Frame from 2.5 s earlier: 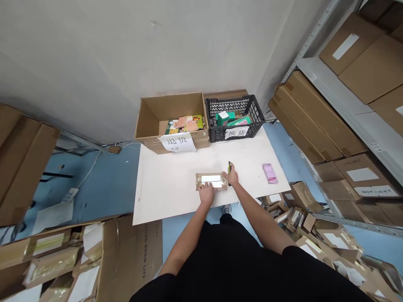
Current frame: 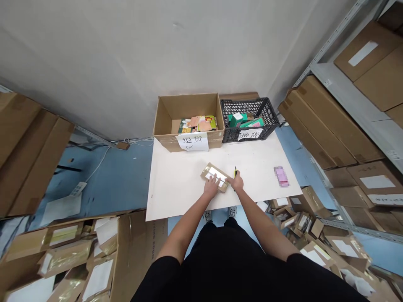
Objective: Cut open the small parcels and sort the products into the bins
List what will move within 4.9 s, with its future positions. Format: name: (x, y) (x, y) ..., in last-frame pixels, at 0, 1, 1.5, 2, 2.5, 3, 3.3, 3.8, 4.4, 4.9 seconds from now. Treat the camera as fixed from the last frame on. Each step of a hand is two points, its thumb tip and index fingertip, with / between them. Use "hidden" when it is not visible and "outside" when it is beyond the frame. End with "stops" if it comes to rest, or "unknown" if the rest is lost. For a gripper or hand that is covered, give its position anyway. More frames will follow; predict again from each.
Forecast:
small taped cardboard parcel: (216, 178) (213, 180) (212, 181) (223, 183) (208, 181) (212, 178) (206, 183) (209, 182) (210, 182) (221, 180)
black and yellow utility knife: (235, 175) (234, 185) (239, 187) (236, 175) (230, 186) (223, 182) (216, 186) (208, 176) (233, 206) (239, 176)
left hand: (219, 191)/(221, 180) (215, 189)/(217, 180) (215, 187)/(216, 179) (219, 189)/(215, 181) (197, 188)/(196, 180) (211, 193)/(206, 183) (194, 189)/(193, 178) (208, 194)/(204, 175) (208, 193)/(204, 176) (228, 193)/(220, 184)
right hand: (226, 179)/(236, 172) (230, 180)/(230, 182) (234, 182)/(234, 185) (232, 172)/(235, 174) (230, 177)/(228, 182) (219, 174)/(219, 180) (212, 177)/(212, 183) (206, 177)/(207, 173) (223, 200)/(224, 198) (230, 176)/(237, 172)

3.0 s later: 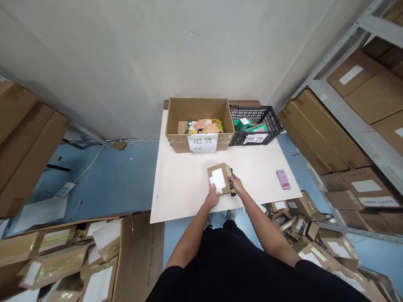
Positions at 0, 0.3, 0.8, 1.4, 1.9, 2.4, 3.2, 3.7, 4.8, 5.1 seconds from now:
small taped cardboard parcel: (220, 179) (216, 183) (216, 183) (218, 183) (228, 181) (228, 180) (230, 178) (237, 181) stops
black and yellow utility knife: (232, 183) (225, 186) (217, 176) (243, 206) (245, 178) (248, 183) (243, 185) (247, 174) (252, 183) (252, 183)
left hand: (219, 194)/(213, 184) (202, 189)/(201, 178) (216, 194)/(211, 176) (216, 193)/(212, 176) (235, 194)/(227, 185) (231, 188)/(229, 178) (226, 179)/(222, 172) (230, 190)/(235, 179) (243, 187)/(238, 179) (242, 187)/(238, 179)
right hand: (228, 174)/(228, 181) (222, 178)/(221, 184) (214, 177)/(215, 174) (233, 200)/(232, 198) (237, 177)/(243, 174) (244, 178)/(244, 178) (241, 185)/(244, 183) (244, 174)/(247, 173) (254, 179)/(253, 182) (253, 182)/(252, 182)

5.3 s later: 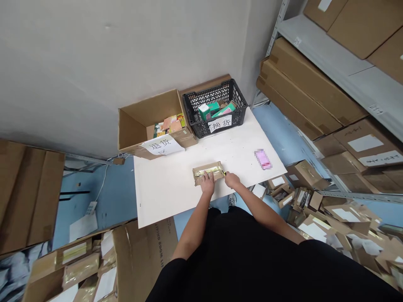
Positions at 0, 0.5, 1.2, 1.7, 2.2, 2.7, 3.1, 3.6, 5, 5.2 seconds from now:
small taped cardboard parcel: (208, 173) (211, 172) (204, 174) (198, 177) (202, 178) (198, 181) (198, 181) (193, 183) stops
black and yellow utility knife: (225, 176) (236, 168) (241, 165) stops
crumpled white packing wrap: hidden hidden hidden hidden (202, 178) (202, 178) (202, 178) (196, 181) (197, 187) (197, 188)
left hand: (214, 180)/(210, 172) (207, 175)/(202, 165) (200, 176)/(192, 173) (187, 179)/(182, 171) (199, 186)/(199, 185) (198, 198)/(199, 193) (198, 197)/(197, 196) (193, 198)/(193, 198) stops
right hand: (225, 178)/(226, 177) (235, 165)/(238, 163) (208, 174)/(215, 165) (200, 177)/(207, 162) (213, 176)/(218, 168) (207, 175)/(203, 168) (205, 176)/(201, 166) (195, 192)/(189, 181) (194, 184)/(189, 173) (192, 183)/(190, 173)

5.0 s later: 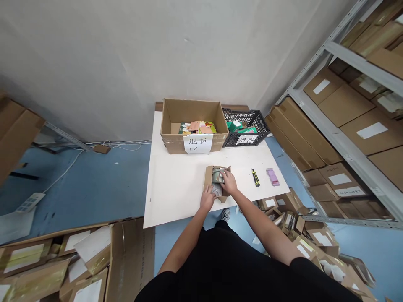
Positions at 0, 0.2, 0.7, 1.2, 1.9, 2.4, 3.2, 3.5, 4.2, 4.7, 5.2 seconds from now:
small taped cardboard parcel: (217, 183) (217, 183) (211, 181) (205, 178) (202, 176) stops
green product box: (217, 176) (217, 177) (213, 174) (210, 182) (211, 183) (211, 184) (210, 186) (211, 185) (229, 179) (233, 176) (234, 177)
crumpled white packing wrap: (217, 190) (217, 190) (211, 169) (208, 174) (209, 174) (207, 176) (207, 172) (205, 171) (206, 174) stops
left hand: (216, 197)/(216, 197) (216, 197)/(216, 197) (209, 193)/(209, 189) (204, 192)/(205, 191) (200, 189)/(200, 190) (199, 186)/(201, 183) (212, 179)/(213, 178) (205, 176)/(208, 176) (208, 175)/(212, 161) (232, 178)/(235, 173) (232, 178)/(232, 172)
right hand: (222, 183)/(220, 172) (220, 183)/(219, 172) (222, 181)/(218, 171) (216, 190)/(212, 180) (219, 190)/(214, 180) (218, 191)/(213, 182) (218, 191)/(211, 182) (220, 191)/(214, 182) (234, 183)/(231, 173) (237, 182)/(233, 180) (239, 182)/(234, 180)

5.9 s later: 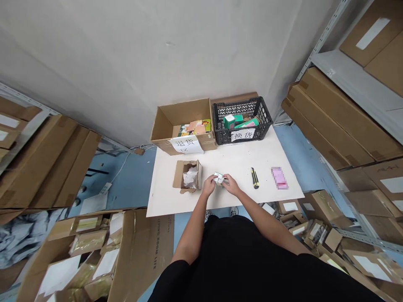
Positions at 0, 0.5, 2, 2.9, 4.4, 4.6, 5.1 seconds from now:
green product box: (219, 179) (220, 179) (218, 180) (222, 185) (224, 176) (224, 174) (226, 181)
pale bottle with white cap: hidden hidden hidden hidden (224, 174) (224, 170) (226, 159)
left hand: (214, 181)/(218, 177) (218, 184)/(218, 181) (220, 183)/(214, 174) (224, 186)/(219, 181) (228, 182)/(223, 172) (228, 182)/(224, 172) (230, 171)/(214, 153)
right hand: (223, 183)/(222, 178) (221, 180)/(224, 176) (221, 178)/(220, 176) (220, 183)/(223, 184) (224, 180)/(223, 174) (223, 176)/(224, 169) (223, 155)/(226, 149)

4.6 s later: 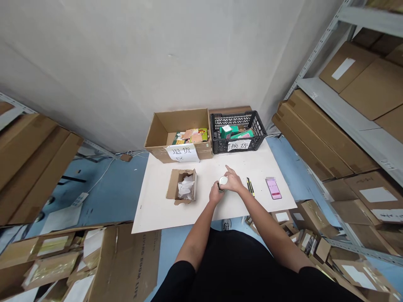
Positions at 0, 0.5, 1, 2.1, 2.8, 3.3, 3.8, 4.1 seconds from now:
green product box: (222, 185) (230, 192) (230, 192) (230, 192) (230, 192) (222, 189) (220, 185) (219, 181)
pale bottle with white cap: (223, 180) (227, 169) (223, 157) (226, 157) (224, 163) (220, 179) stops
left hand: (225, 192)/(221, 182) (230, 181)/(215, 163) (232, 156)/(213, 135) (230, 150)/(211, 130) (228, 155)/(214, 134) (221, 179)/(219, 166) (217, 189)/(215, 175) (217, 188)/(216, 178)
right hand: (222, 186)/(223, 179) (226, 166)/(229, 159) (223, 174)/(230, 147) (223, 175)/(233, 148) (221, 179)/(233, 153) (220, 198)/(226, 182) (223, 195)/(228, 187) (219, 189)/(223, 184)

